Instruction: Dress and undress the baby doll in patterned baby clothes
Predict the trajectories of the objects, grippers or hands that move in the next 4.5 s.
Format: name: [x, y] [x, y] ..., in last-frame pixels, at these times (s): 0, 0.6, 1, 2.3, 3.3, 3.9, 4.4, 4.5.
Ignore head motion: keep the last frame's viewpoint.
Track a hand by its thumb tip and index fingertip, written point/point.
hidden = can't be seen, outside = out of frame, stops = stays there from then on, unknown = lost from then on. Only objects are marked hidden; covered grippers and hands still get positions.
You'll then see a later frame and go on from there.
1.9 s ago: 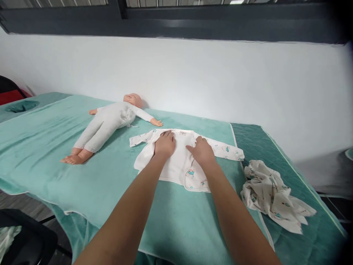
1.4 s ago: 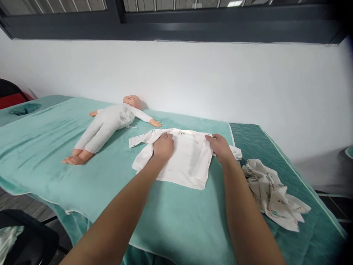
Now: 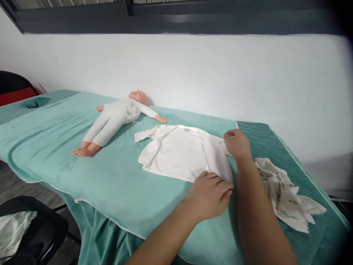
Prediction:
white patterned baby shirt: [185, 152] [161, 153] [139, 155] [157, 149] [147, 144] [157, 142] [156, 141] [154, 142]
left hand: [230, 192]/[233, 189] [148, 159]/[144, 154] [150, 170]/[158, 161] [164, 172]/[171, 168] [143, 155]/[145, 152] [137, 136]/[137, 131] [132, 131]/[137, 127] [135, 132]/[140, 129]
right hand: [224, 135]/[223, 134] [198, 145]/[200, 138] [182, 140]/[184, 134] [181, 135]/[181, 131] [161, 140]/[160, 132] [157, 143]/[158, 133] stops

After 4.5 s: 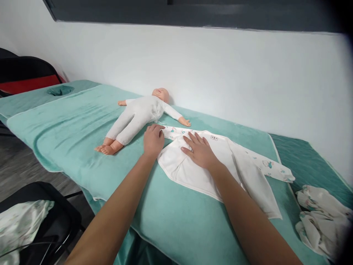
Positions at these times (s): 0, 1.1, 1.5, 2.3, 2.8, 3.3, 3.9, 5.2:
white patterned baby shirt: [220, 158] [207, 161] stops
left hand: [161, 132]/[166, 129] [174, 178]/[183, 168] [176, 177]/[183, 170] [169, 203]/[175, 188] [166, 210]/[173, 194] [165, 211]/[173, 195] [165, 212]/[173, 196] [128, 108]/[134, 115]
right hand: [183, 148]/[184, 137] [191, 167]/[197, 152] [189, 204]/[193, 179] [190, 237]/[192, 214] [189, 240]/[191, 217] [190, 240]/[192, 217] [189, 241]/[191, 218] [152, 95]/[158, 99]

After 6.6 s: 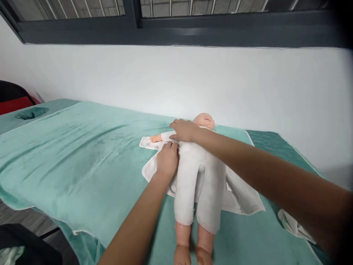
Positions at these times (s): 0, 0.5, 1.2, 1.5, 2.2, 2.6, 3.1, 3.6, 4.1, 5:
white patterned baby shirt: [234, 188] [178, 173] [179, 171] [179, 174] [180, 170] [177, 172] [226, 186] [229, 187] [231, 188] [227, 178]
baby doll: [202, 162] [209, 170] [217, 172] [215, 175] [216, 164] [212, 159] [199, 158] [201, 162] [201, 166] [194, 172]
left hand: [174, 151]/[179, 148] [173, 144]/[171, 148] [161, 139]/[160, 143] [174, 144]/[174, 147] [171, 145]/[169, 147] [185, 141]/[182, 145] [201, 129]/[198, 132] [213, 142]/[210, 144] [223, 130]/[222, 130] [233, 148]/[236, 144]
right hand: [171, 137]/[171, 130] [171, 139]/[175, 134] [179, 145]/[185, 143] [176, 145]/[182, 142] [240, 140]/[240, 143] [242, 144]/[233, 144] [221, 155]/[215, 144] [220, 156]/[214, 145] [220, 155]/[214, 142] [234, 157]/[241, 162]

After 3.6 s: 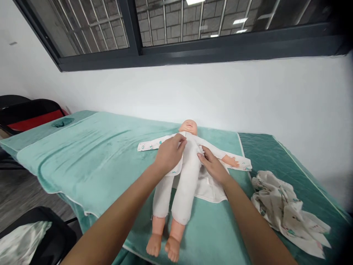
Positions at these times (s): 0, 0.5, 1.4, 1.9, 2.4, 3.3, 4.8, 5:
white patterned baby shirt: [205, 180] [206, 181] [211, 175] [215, 172] [219, 167] [214, 163] [182, 156] [183, 156]
baby doll: [186, 160] [185, 163] [182, 169] [182, 170] [182, 171] [184, 165] [182, 175] [182, 175]
left hand: [186, 142]/[187, 144] [202, 133]/[203, 133] [216, 149]/[219, 145] [212, 150]/[213, 148] [214, 153]/[213, 153] [209, 148]/[208, 148] [159, 181]/[162, 169] [160, 182]/[162, 171]
right hand: [199, 154]/[197, 145] [198, 153]/[197, 143] [217, 156]/[223, 161] unknown

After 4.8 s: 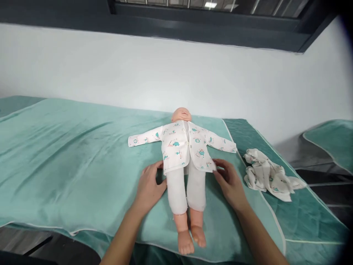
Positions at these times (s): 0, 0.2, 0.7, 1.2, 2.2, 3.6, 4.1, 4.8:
left hand: [165, 176]/[166, 163] [166, 177]/[167, 165] [166, 176]/[167, 166] [161, 178]/[162, 175] [158, 178]/[160, 177] [160, 180]/[163, 181] [159, 183]/[163, 184] [155, 181]/[158, 185]
right hand: [215, 169]/[215, 159] [210, 173]/[212, 162] [216, 173]/[214, 164] [212, 166]/[205, 150] [185, 121]/[187, 125] [216, 179]/[211, 165] [218, 180]/[211, 168] [217, 177]/[214, 166]

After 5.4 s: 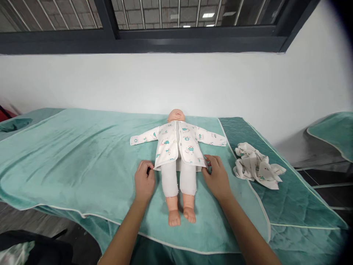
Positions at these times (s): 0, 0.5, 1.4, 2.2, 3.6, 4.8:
right hand: [205, 166]/[204, 156] [205, 168]/[201, 158] [178, 124]/[181, 126] [176, 144]/[179, 144] [171, 124]/[176, 125] [176, 145]/[178, 148]

